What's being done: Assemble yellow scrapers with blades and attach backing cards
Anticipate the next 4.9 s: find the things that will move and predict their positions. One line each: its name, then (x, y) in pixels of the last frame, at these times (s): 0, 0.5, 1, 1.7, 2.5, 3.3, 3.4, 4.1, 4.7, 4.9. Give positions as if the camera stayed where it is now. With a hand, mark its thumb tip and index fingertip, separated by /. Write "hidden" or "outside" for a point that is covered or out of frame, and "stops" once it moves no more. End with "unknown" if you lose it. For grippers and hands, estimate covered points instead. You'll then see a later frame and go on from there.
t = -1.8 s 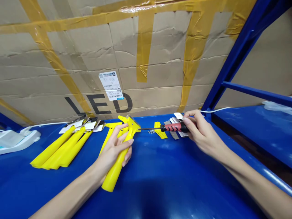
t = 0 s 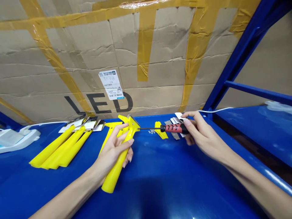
right hand: (183, 121)/(181, 119) (183, 124)/(183, 118) (181, 123)/(181, 123) (177, 124)/(175, 124) (180, 128)/(184, 123) (185, 124)/(183, 116) (186, 121)/(186, 118) (185, 122)/(187, 122) (183, 124)/(186, 119) (188, 118)/(189, 120)

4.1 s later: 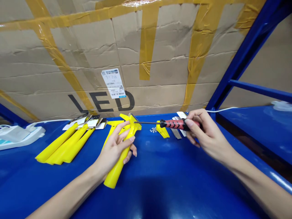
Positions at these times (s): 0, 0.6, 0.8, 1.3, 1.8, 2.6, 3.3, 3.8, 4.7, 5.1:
yellow scraper with blade: (123, 151) (123, 151) (124, 154) (124, 153) (125, 154) (124, 153) (124, 152) (123, 154) (118, 144) (112, 139)
red and black screwdriver: (170, 123) (169, 124) (173, 126) (170, 124) (171, 126) (170, 124) (167, 126) (169, 124) (171, 126) (164, 144)
left hand: (139, 136)/(132, 122) (139, 138)/(133, 124) (140, 138)/(134, 124) (140, 138)/(133, 124) (140, 137)/(132, 122) (139, 137)/(132, 123) (139, 137)/(132, 123) (140, 137)/(132, 123) (132, 128)/(124, 115) (126, 123)/(121, 116)
right hand: (187, 120)/(189, 121) (185, 123)/(188, 118) (190, 117)/(191, 119) (189, 122)/(189, 115) (189, 119)/(188, 118) (185, 126)/(186, 117) (184, 125)/(183, 118) (184, 125)/(183, 119) (177, 127)/(175, 125) (171, 146)/(171, 144)

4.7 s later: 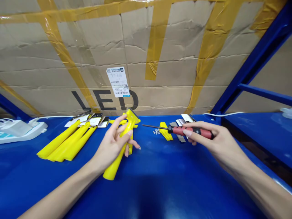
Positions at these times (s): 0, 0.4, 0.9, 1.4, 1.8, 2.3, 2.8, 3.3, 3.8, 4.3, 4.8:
yellow scraper with blade: (121, 145) (115, 139) (135, 147) (159, 141) (152, 129) (145, 123) (148, 122) (152, 123) (172, 141) (165, 149) (92, 130)
red and black screwdriver: (177, 130) (170, 147) (164, 148) stops
black and white backing card: (188, 120) (188, 120) (188, 120) (197, 124) (197, 117) (177, 133) (178, 133) (174, 134) (172, 141) (159, 118) (110, 101)
left hand: (137, 130)/(128, 115) (131, 124)/(125, 116) (152, 131)/(150, 129) (165, 122)/(161, 124) (146, 118)/(147, 117) (143, 118)/(140, 117) (142, 117)/(142, 116) (137, 116)/(138, 114) (151, 124)/(145, 119) (132, 114)/(144, 113) (96, 124)/(104, 132)
right hand: (184, 131)/(181, 128) (175, 150)/(175, 148) (189, 128)/(187, 126) (200, 132)/(191, 120) (199, 120)/(201, 127) (175, 139)/(182, 143) (173, 140)/(174, 125) (174, 141)/(172, 127) (172, 147)/(170, 131) (155, 119)/(157, 114) (109, 99)/(111, 98)

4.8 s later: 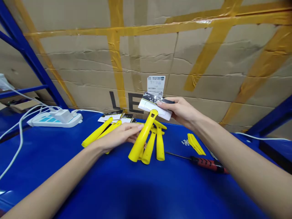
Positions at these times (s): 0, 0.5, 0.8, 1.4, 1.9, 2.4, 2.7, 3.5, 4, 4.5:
yellow scraper with blade: (145, 131) (109, 130) (105, 131) stops
black and white backing card: (156, 106) (122, 110) (119, 115) stops
yellow scraper handle: (141, 152) (141, 152) (141, 152) (141, 152) (141, 139) (159, 140) (173, 137) (175, 144) stops
left hand: (146, 125)/(148, 134) (104, 113)/(107, 118) (111, 119)/(111, 119) (134, 130)/(135, 129) (148, 133)/(148, 126) (168, 135)/(172, 127) (173, 142)/(181, 135) (177, 149)/(185, 143) (178, 150)/(185, 144) (176, 150)/(183, 145)
right hand: (155, 104)/(155, 102) (124, 107)/(123, 107) (119, 112)/(121, 110) (143, 115)/(144, 118) (161, 135)/(165, 135) (204, 142)/(199, 136) (215, 146)/(210, 142) (213, 149)/(206, 146) (195, 138)/(195, 133) (201, 140)/(199, 133)

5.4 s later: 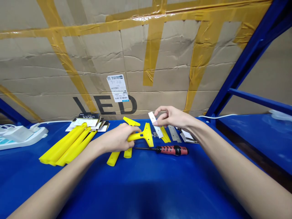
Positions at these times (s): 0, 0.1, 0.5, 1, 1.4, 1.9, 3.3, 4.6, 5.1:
yellow scraper handle: (134, 137) (133, 137) (135, 136) (134, 133) (132, 133) (129, 131) (131, 135) (132, 131) (133, 132)
silver scraper blade: (156, 125) (157, 126) (153, 133) (154, 131) (152, 132) (147, 130) (150, 133) (151, 129) (154, 129)
yellow plastic clamp plate: (165, 136) (165, 136) (165, 136) (165, 136) (165, 136) (165, 136) (163, 134) (147, 128) (149, 129)
left hand: (134, 141)/(141, 131) (133, 141)/(140, 131) (137, 140)/(144, 133) (137, 136)/(144, 129) (134, 136)/(140, 128) (131, 135)/(137, 127) (133, 139)/(139, 130) (132, 135)/(139, 126) (135, 136)/(141, 128)
right hand: (152, 126)/(154, 117) (153, 126)/(153, 119) (151, 136)/(156, 124) (149, 131)/(148, 124) (149, 132)/(145, 118) (160, 130)/(156, 126) (168, 134)/(165, 131) (145, 133)/(145, 125) (146, 135)/(145, 130)

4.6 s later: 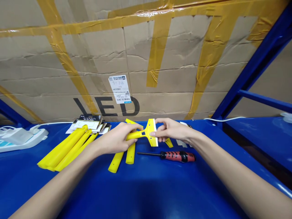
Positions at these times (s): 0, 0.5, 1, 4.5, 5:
silver scraper blade: (156, 133) (158, 134) (154, 135) (161, 128) (161, 131)
yellow plastic clamp plate: (151, 133) (155, 133) (149, 136) (161, 130) (158, 136)
left hand: (136, 139)/(142, 129) (138, 141)/(145, 132) (147, 134)/(138, 143) unknown
right hand: (149, 138)/(149, 129) (151, 141)/(149, 135) (148, 142)/(144, 134) (154, 134)/(155, 129) (154, 137)/(152, 131)

